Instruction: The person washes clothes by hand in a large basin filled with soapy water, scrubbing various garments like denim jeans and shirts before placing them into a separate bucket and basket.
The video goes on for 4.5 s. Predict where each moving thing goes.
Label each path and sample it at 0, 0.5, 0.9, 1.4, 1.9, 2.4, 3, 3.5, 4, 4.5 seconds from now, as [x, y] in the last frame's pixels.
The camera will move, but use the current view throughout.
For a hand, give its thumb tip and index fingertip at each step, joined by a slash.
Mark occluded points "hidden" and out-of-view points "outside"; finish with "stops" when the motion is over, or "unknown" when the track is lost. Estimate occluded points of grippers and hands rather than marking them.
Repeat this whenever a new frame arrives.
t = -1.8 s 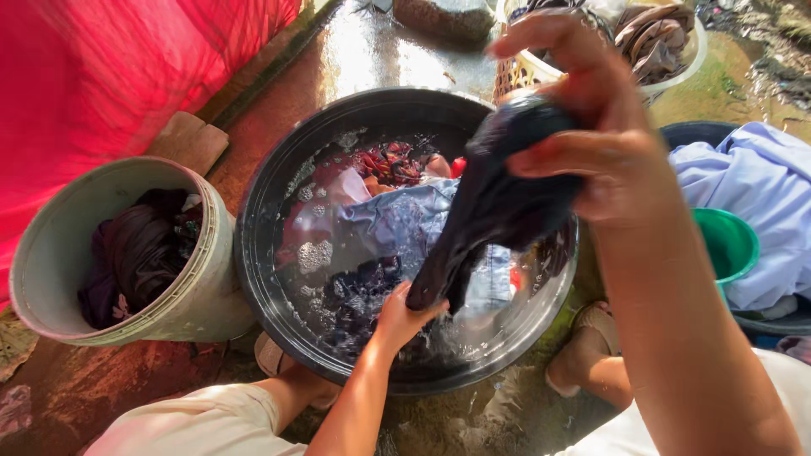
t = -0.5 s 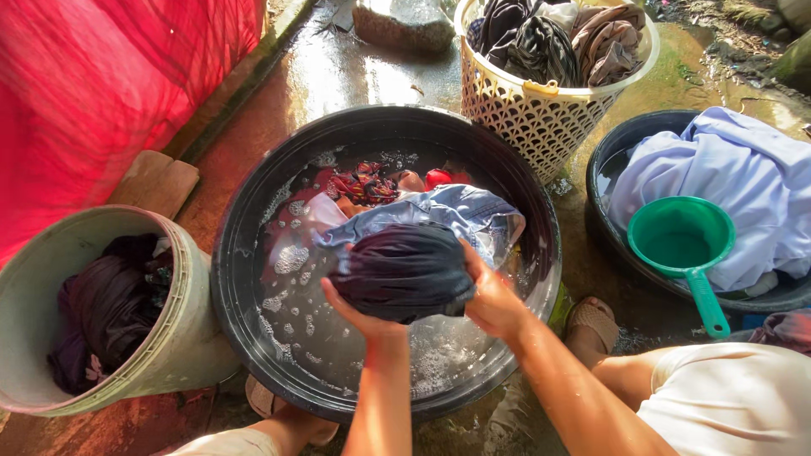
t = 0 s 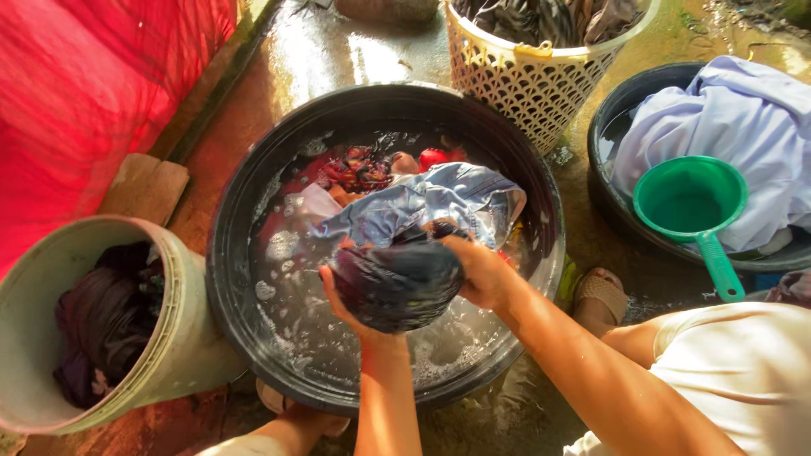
dark navy garment: [397, 284] [436, 245] [412, 293] [239, 220] [123, 254] [109, 267] stops
blue denim shorts: [431, 203] [431, 203] [431, 203] [431, 203] [431, 203] [416, 244] [392, 255] [358, 171] [389, 268] [403, 258]
left hand: [336, 258]/[355, 229] [420, 236]/[432, 231] [431, 282]/[425, 261] [219, 181]/[199, 176] [189, 300]/[202, 294] [426, 311]/[396, 306] [384, 327]/[348, 297] [204, 109]/[138, 82] [342, 288]/[348, 262] [380, 323]/[389, 300]
right hand: [438, 235]/[419, 234] [415, 367]/[379, 352] [373, 375]/[367, 377] [380, 277]/[353, 257] [476, 273]/[484, 237] [438, 327]/[432, 318] [477, 238]/[475, 246] outside [464, 235]/[472, 229] [454, 295]/[452, 287]

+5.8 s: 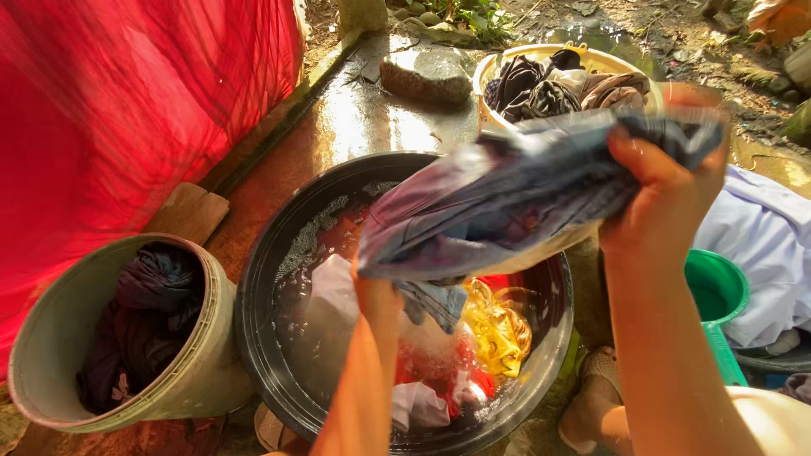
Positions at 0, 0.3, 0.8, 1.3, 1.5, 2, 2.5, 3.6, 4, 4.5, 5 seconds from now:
blue denim shorts: [520, 196] [431, 277] [436, 315] [451, 283] [450, 291] [441, 325] [493, 213] [541, 102] stops
red garment: [497, 281] [497, 281] [497, 281] [497, 281] [497, 281] [497, 281] [497, 281] [474, 300] [479, 303] [484, 310] [437, 350]
left hand: [390, 238]/[370, 224] [405, 246]/[406, 227] [393, 320]/[399, 296] [406, 326]/[400, 317] [435, 346]/[431, 334] [459, 411]/[449, 388] [444, 336]/[431, 314] [416, 395]/[395, 387] [453, 284]/[463, 247] [450, 317]/[439, 301] [422, 393]/[406, 348]
right hand: [623, 158]/[651, 130] [493, 275]/[454, 299] [489, 271]/[464, 268] [470, 256]/[454, 233] [454, 261]/[438, 237] [468, 311]/[452, 302] [542, 178]/[504, 170] [475, 352]/[473, 348] [437, 245]/[448, 240] [473, 233]/[472, 171] [463, 386]/[457, 367]

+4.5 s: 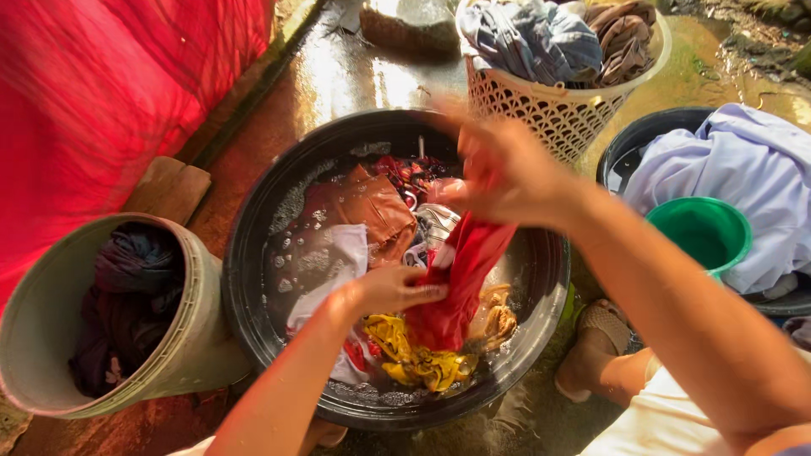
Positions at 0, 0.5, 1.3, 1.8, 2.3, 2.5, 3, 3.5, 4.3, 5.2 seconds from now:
red garment: [459, 281] [425, 315] [424, 315] [418, 314] [473, 205] [450, 268] [415, 267] [408, 273] [385, 361] [432, 283]
left hand: [431, 285]/[422, 269] [412, 357]/[395, 315] [424, 263]/[409, 258] [434, 368]/[416, 352] [439, 306]/[433, 297] [421, 278]/[417, 257] [366, 257]/[383, 247] [375, 240]/[374, 231] [425, 273]/[427, 268] [397, 278]/[425, 288]
right hand: [445, 201]/[441, 132] [452, 348]/[446, 330] [419, 291]/[416, 235] [437, 336]/[439, 315] [472, 151]/[492, 136] [466, 247]/[483, 206] [442, 254]/[436, 238] [442, 294]/[420, 261] [378, 361]/[370, 350] [448, 244]/[442, 249]

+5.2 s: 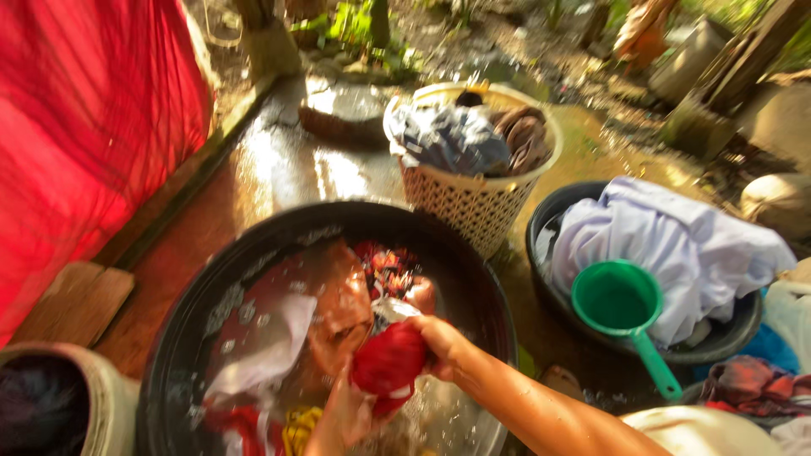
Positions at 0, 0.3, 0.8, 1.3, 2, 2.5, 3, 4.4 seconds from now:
red garment: [389, 361] [463, 185] [523, 86] [511, 85] stops
orange-brown garment: [340, 304] [340, 304] [340, 304] [340, 304] [330, 373] [278, 432] [343, 395] [367, 368]
left hand: [351, 358]/[382, 365] [344, 360]/[367, 372] [345, 376]/[343, 379] [385, 376]/[364, 351] [396, 438]/[388, 425] [283, 295]/[281, 266] [360, 427]/[353, 399] [373, 407]/[373, 360]
right hand: [402, 319]/[397, 325] [497, 168]/[468, 159] [574, 75]/[541, 80] [395, 359]/[368, 326] outside/[398, 426] [361, 258]/[339, 230] [411, 369]/[389, 336] [424, 406]/[414, 369]

